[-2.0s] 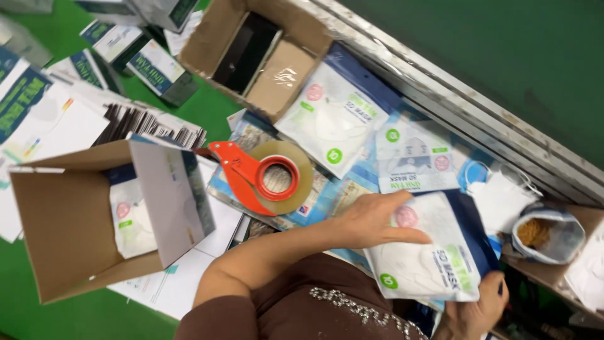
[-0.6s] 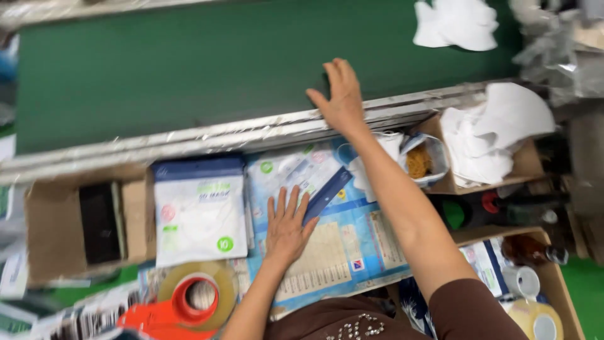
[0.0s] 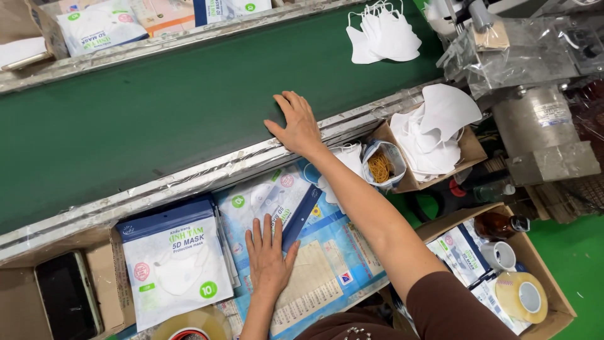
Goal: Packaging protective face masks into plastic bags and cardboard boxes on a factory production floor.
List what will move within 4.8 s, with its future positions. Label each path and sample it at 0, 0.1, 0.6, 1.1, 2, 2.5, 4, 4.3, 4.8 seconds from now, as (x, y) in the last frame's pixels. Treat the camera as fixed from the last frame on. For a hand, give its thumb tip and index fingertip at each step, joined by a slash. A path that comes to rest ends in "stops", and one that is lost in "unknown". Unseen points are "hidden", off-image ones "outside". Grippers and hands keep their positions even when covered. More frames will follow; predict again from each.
bunch of white face masks: (382, 36) (382, 36) (382, 36) (382, 36) (316, 51) (290, 255) (299, 297) (333, 291) (342, 312)
left hand: (297, 243)/(277, 220) (297, 243)/(277, 220) (299, 241)/(280, 218) (302, 240)/(275, 215) (302, 238)/(277, 215) (295, 258)/(287, 246) (297, 298)/(288, 267) (296, 336)/(294, 282) (318, 311)/(322, 297)
right hand: (267, 124)/(277, 95) (267, 123)/(278, 95) (266, 120)/(276, 93) (267, 121)/(277, 93) (314, 71)/(310, 53) (330, 255)/(310, 225) (311, 297)/(297, 265) (336, 305)/(323, 275) (325, 297)/(312, 274)

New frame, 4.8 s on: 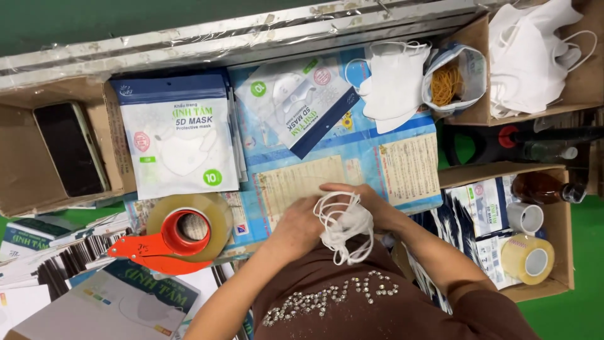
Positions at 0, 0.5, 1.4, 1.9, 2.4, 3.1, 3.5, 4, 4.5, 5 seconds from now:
white and blue 5D mask bag: (300, 104) (295, 100) (284, 106) (298, 147) (335, 144) (332, 221) (316, 223) (205, 151) (183, 138) (180, 136)
bunch of white face masks: (345, 225) (354, 168) (356, 158) (393, 183) (397, 154) hidden hidden hidden hidden hidden
left hand: (324, 221)/(332, 210) (315, 144)/(317, 137) (307, 138)/(304, 141) (357, 188)/(347, 165) (362, 204)/(354, 187) (330, 236)/(330, 222) (319, 232)/(311, 227) (195, 146)/(118, 120) (157, 129)/(144, 119) (152, 128)/(143, 119)
right hand: (335, 210)/(328, 184) (343, 177)/(348, 162) (342, 160)/(341, 143) (363, 207)/(359, 180) (411, 185)/(404, 167) (355, 206)/(354, 195) (349, 211)/(348, 202) (257, 117)/(255, 124) (220, 140)/(232, 110) (206, 153)/(224, 123)

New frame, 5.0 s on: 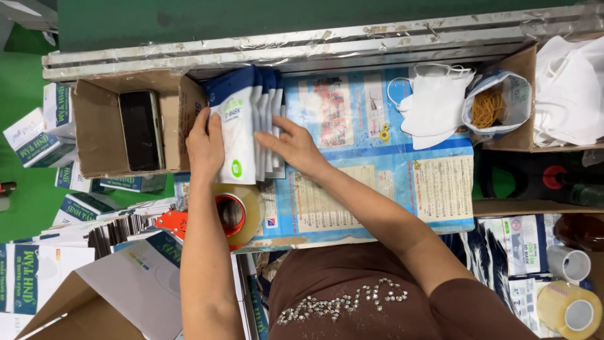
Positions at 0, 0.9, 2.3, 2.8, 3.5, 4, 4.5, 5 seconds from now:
white and blue 5D mask bag: (234, 127) (360, 208) hidden hidden hidden hidden hidden hidden
stack of filled mask bags: (264, 125) (362, 183) hidden hidden hidden hidden hidden hidden
bunch of empty mask bags: hidden hidden (515, 257) (507, 276) (541, 237) (339, 191) (350, 183) (360, 100)
left hand: (214, 116)/(207, 108) (335, 230)/(301, 177) unknown
right hand: (257, 143)/(274, 120) (370, 210)/(374, 170) (525, 262)/(539, 248) (543, 300)/(552, 282) outside (384, 188)/(370, 169) (554, 65)/(558, 59) (417, 1)/outside

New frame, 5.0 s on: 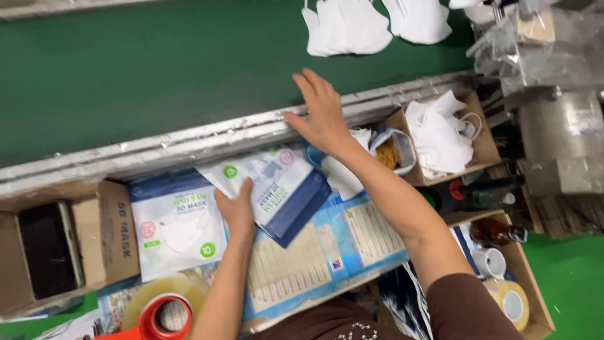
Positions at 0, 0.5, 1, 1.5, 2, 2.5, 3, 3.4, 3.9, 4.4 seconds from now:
bunch of white face masks: (346, 26) outside (291, 274) (291, 306) (336, 248) (339, 234) (305, 207) (324, 230) hidden hidden
bunch of empty mask bags: (272, 187) (259, 215) stops
white and blue 5D mask bag: hidden hidden hidden hidden hidden (259, 207) (249, 219) (234, 256) (278, 312) outside
left hand: (246, 181)/(229, 177) (253, 205)/(222, 187) (287, 282)/(279, 251) (283, 297)/(283, 273) (286, 257)/(284, 248) (276, 216)/(276, 213) (279, 226)/(273, 224) (295, 263)/(289, 258) (320, 308)/(318, 292) (303, 320)/(296, 318)
right hand: (291, 115)/(301, 74) (332, 27)/(334, 10) (304, 285)/(294, 238) (300, 287)/(293, 259) (314, 264)/(313, 249) (319, 248)/(324, 227) (297, 223)/(296, 207) (307, 243)/(300, 228) (313, 283)/(309, 264) (324, 297)/(320, 286)

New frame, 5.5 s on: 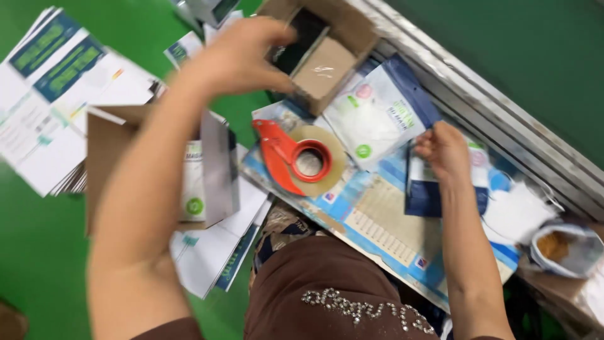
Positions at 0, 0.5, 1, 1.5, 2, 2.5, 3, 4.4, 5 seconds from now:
white and blue 5D mask bag: (382, 111) (394, 124) stops
white printed cardboard mask box: (160, 170) (168, 203) (169, 222) (171, 226) (189, 209) (196, 229) (168, 235) (168, 235) (188, 219)
orange tape dispenser with tape roll: (299, 161) (299, 161) (299, 161) (299, 161) (324, 154) (214, 198) (210, 207) (217, 211) (181, 213)
left hand: (287, 91)/(288, 45) (126, 175)/(115, 177) (191, 234)/(157, 198) (143, 184)/(122, 174) (167, 167)/(154, 191) (167, 177)/(160, 178) (142, 193)/(163, 194) (116, 172)/(122, 176) (168, 178)/(175, 180)
right hand: (432, 128)/(428, 135) (259, 255)/(231, 246) (230, 203)/(224, 178) (242, 260)/(210, 212) (316, 191)/(329, 157) (248, 212)/(238, 195) (256, 217)/(249, 197) (235, 215)/(240, 184) (174, 209)/(192, 175)

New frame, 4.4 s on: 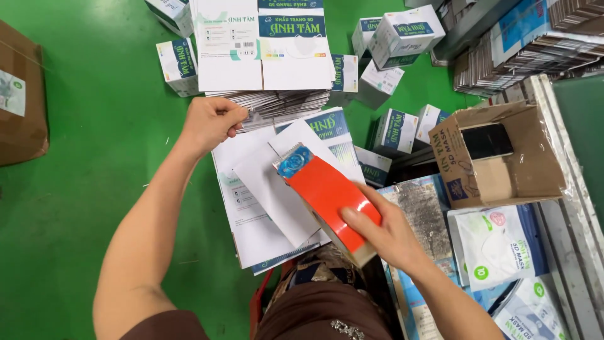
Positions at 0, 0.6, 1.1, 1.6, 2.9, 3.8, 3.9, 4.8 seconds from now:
orange tape dispenser with tape roll: (330, 200) (310, 183) (343, 251) (415, 214) (417, 240) stops
white printed cardboard mask box: (260, 227) (260, 227) (260, 227) (260, 227) (264, 199) (332, 174) (308, 178) (280, 199)
left hand: (244, 112)/(243, 117) (268, 143)/(263, 147) (249, 166)/(233, 152) unknown
right hand: (347, 213)/(347, 190) (309, 177)/(316, 158) (329, 270)/(335, 249) (369, 239)/(396, 210) (291, 253)/(300, 233) (373, 173)/(389, 119) (380, 189)/(380, 134) (289, 205)/(287, 181)

